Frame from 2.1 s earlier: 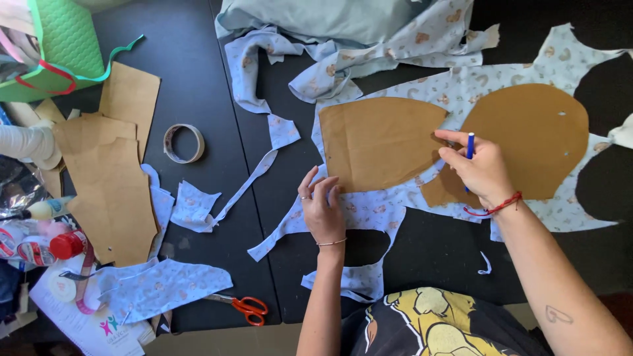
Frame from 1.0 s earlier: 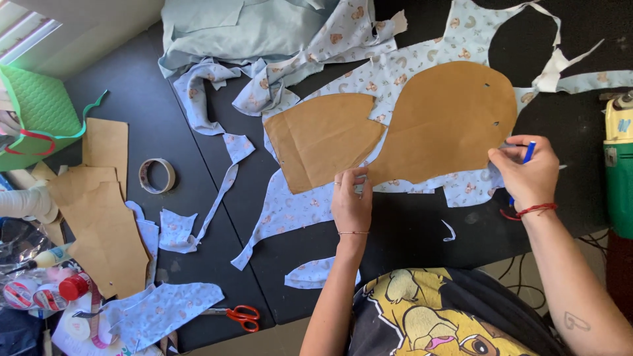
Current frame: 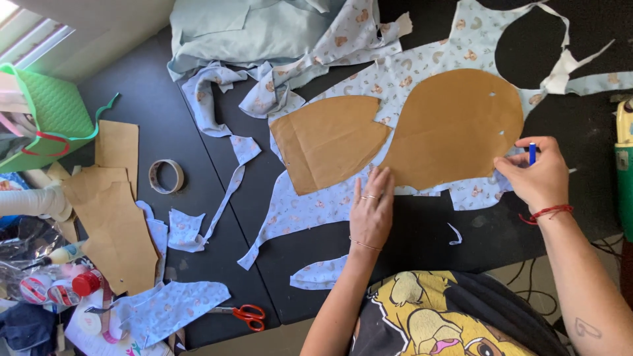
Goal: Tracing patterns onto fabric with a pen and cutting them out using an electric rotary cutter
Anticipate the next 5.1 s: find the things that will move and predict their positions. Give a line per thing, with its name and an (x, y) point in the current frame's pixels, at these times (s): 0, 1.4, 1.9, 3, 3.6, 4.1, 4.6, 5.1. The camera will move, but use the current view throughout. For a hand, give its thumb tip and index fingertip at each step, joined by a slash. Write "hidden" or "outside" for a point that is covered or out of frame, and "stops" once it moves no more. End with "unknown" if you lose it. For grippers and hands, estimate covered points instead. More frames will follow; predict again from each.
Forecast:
blue pen: (532, 155) (532, 158) (531, 159) (525, 159) (530, 158) (528, 159) (529, 157) (565, 138)
left hand: (382, 191)/(393, 174) (427, 183)/(441, 170) (424, 187)/(445, 168) (435, 186)/(448, 167) (441, 186)/(457, 177) (443, 187)/(454, 181) (438, 188)/(451, 177) (440, 183)/(446, 166)
right hand: (500, 159)/(520, 145) (500, 161)/(519, 140) (501, 161)/(525, 130) (499, 161)/(508, 157) (502, 159)/(517, 155) (499, 160)/(515, 155) (500, 160)/(515, 149) (588, 119)/(538, 128)

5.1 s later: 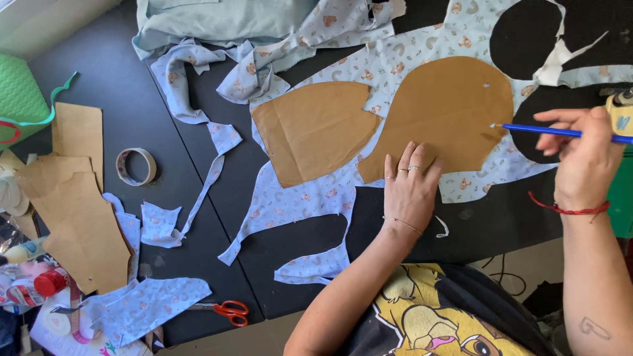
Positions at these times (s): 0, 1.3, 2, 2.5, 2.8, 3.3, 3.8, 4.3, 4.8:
blue pen: (564, 133) (388, 144) (470, 44) (537, 62) (543, 98) (534, 154) (518, 198) (439, 172) (469, 160)
left hand: (433, 176)/(440, 159) (435, 209)/(427, 170) (438, 204)/(432, 165) (458, 146)/(467, 136) (473, 139)/(491, 117) (464, 148)/(502, 113) (462, 149)/(500, 117) (388, 174)/(385, 169) (411, 177)/(395, 167)
right hand: (590, 113)/(536, 121) (373, 153)/(372, 150) (450, 50)/(448, 52) (518, 61)/(517, 62) (527, 91)/(530, 86) (523, 147)/(527, 142) (502, 186)/(504, 188) (428, 177)/(425, 173) (454, 166)/(450, 163)

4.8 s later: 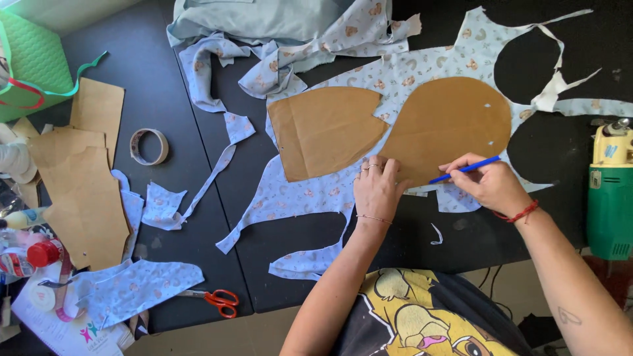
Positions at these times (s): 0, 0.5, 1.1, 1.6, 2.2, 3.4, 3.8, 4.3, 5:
blue pen: (465, 169) (446, 176) (503, 173) (396, 179) (437, 165) (392, 136) (392, 138) (385, 134) (360, 131)
left hand: (409, 182)/(395, 170) (411, 179)/(394, 170) (385, 174)/(384, 175) (366, 178)/(376, 177) (350, 183)/(362, 177) (293, 188)/(285, 171) (347, 185)/(315, 159) (349, 186)/(313, 158) (352, 189)/(314, 158)
right hand: (451, 173)/(447, 171) (438, 181)/(431, 180) (483, 172)/(481, 175) (387, 181)/(383, 176) (423, 167)/(417, 162) (391, 140)/(379, 137) (389, 141)/(380, 137) (380, 138)/(372, 132) (344, 131)/(341, 124)

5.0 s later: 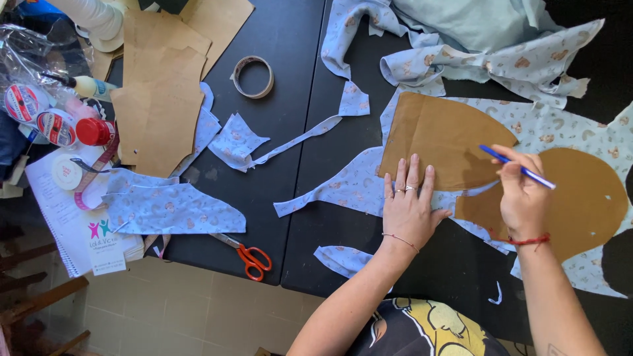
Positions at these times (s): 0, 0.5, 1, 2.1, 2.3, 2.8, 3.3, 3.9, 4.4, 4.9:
blue pen: (517, 167) (395, 137) (411, 75) (560, 120) (573, 125) (599, 158) (573, 171) (573, 179) (452, 183) (558, 174)
left hand: (449, 214)/(431, 167) (445, 212)/(430, 166) (445, 206)/(429, 163) (428, 142)/(434, 115) (468, 144)/(473, 127) (485, 156)/(516, 135) (492, 161)/(515, 134) (443, 156)/(453, 150) (390, 171)/(399, 170) (383, 169)/(400, 172)
right hand: (504, 160)/(492, 150) (394, 148)/(393, 149) (407, 91)/(409, 92) (530, 122)/(530, 121) (538, 128)/(539, 128) (557, 156)/(557, 152) (527, 167)/(526, 165) (528, 177)/(519, 173) (426, 183)/(419, 181) (524, 175)/(517, 176)

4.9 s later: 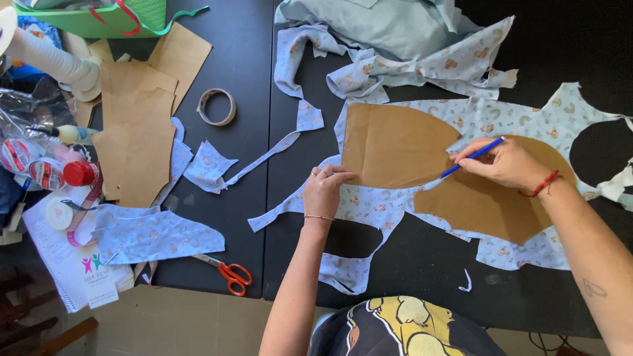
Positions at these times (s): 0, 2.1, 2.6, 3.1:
blue pen: (472, 157) hidden hidden (585, 277)
large rounded brown paper pattern: (504, 193) (479, 144) (133, 129) (117, 136)
notched brown paper pattern: (398, 144) (444, 182) (152, 159) (130, 173)
left hand: (338, 174)/(353, 175) (383, 195)/(373, 184) (155, 187)/(138, 192) (305, 205)/(307, 198)

